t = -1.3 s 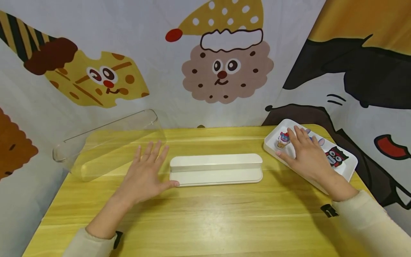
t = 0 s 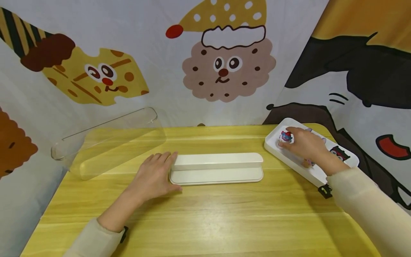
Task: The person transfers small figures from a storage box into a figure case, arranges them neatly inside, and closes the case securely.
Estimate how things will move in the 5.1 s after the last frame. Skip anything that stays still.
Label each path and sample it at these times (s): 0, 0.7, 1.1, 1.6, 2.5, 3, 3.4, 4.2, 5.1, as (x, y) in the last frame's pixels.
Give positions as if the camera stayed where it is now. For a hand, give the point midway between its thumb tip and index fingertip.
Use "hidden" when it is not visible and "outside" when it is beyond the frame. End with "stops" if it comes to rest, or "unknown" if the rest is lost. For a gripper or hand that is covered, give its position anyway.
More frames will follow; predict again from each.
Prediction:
small blue and white cupcake figure with red cherry: (286, 138) (286, 137) (287, 136) (287, 132) (282, 129) (269, 133) (255, 136) (221, 148) (191, 166)
right hand: (286, 137) (285, 138) (285, 137) (286, 133) (282, 130) (268, 134) (255, 137) (220, 150) (190, 170)

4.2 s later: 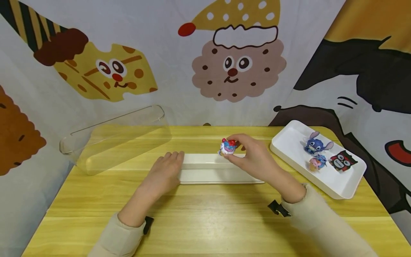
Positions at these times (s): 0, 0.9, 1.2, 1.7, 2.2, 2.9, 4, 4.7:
small blue and white cupcake figure with red cherry: (228, 147) (198, 165) (194, 168) (192, 169) stops
right hand: (227, 149) (196, 169) (193, 172) (190, 172) (189, 171) (197, 162) (273, 147) (312, 145)

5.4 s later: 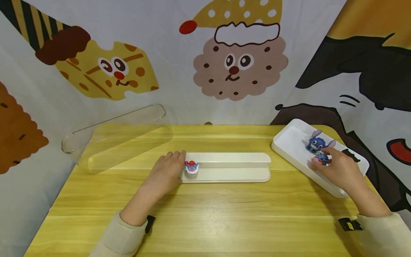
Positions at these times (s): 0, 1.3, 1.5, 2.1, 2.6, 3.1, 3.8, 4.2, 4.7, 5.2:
small blue and pink Stitch figure: (322, 160) (326, 156) (328, 154) (325, 150) (317, 146) (307, 144) (293, 142) (283, 141) (264, 144) (249, 149)
right hand: (319, 158) (326, 156) (328, 154) (328, 149) (319, 146) (306, 143) (294, 143) (284, 141) (265, 145) (248, 151)

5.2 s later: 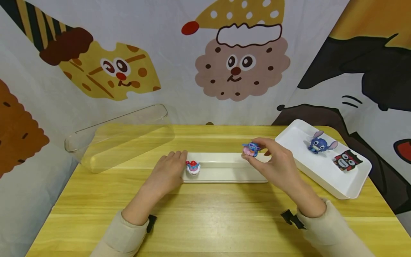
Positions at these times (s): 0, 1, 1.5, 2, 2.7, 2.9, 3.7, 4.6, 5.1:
small blue and pink Stitch figure: (250, 150) (224, 161) (217, 165) (214, 168) stops
right hand: (249, 151) (224, 162) (215, 167) (211, 169) (211, 169) (211, 169) (222, 161) (265, 141) (293, 131)

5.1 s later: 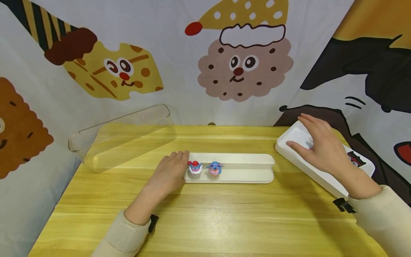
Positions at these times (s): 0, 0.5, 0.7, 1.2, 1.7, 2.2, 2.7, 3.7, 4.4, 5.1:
dark blue Stitch figure with big ears: (321, 145) (321, 145) (321, 145) (322, 144) (321, 144) (321, 143) (325, 141) (330, 137) (315, 135) (293, 144)
right hand: (296, 132) (313, 129) (319, 131) (326, 143) (326, 146) (327, 147) (328, 142) (334, 139) (321, 137) (296, 145)

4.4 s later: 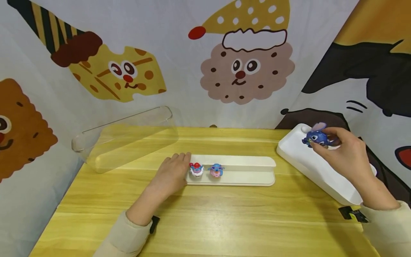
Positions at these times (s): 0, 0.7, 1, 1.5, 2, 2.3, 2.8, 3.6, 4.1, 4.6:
dark blue Stitch figure with big ears: (317, 138) (295, 146) (285, 150) (269, 158) (256, 165) (251, 167) (245, 171) (241, 172) stops
right hand: (323, 140) (297, 148) (288, 152) (272, 160) (258, 167) (253, 170) (247, 173) (243, 175) stops

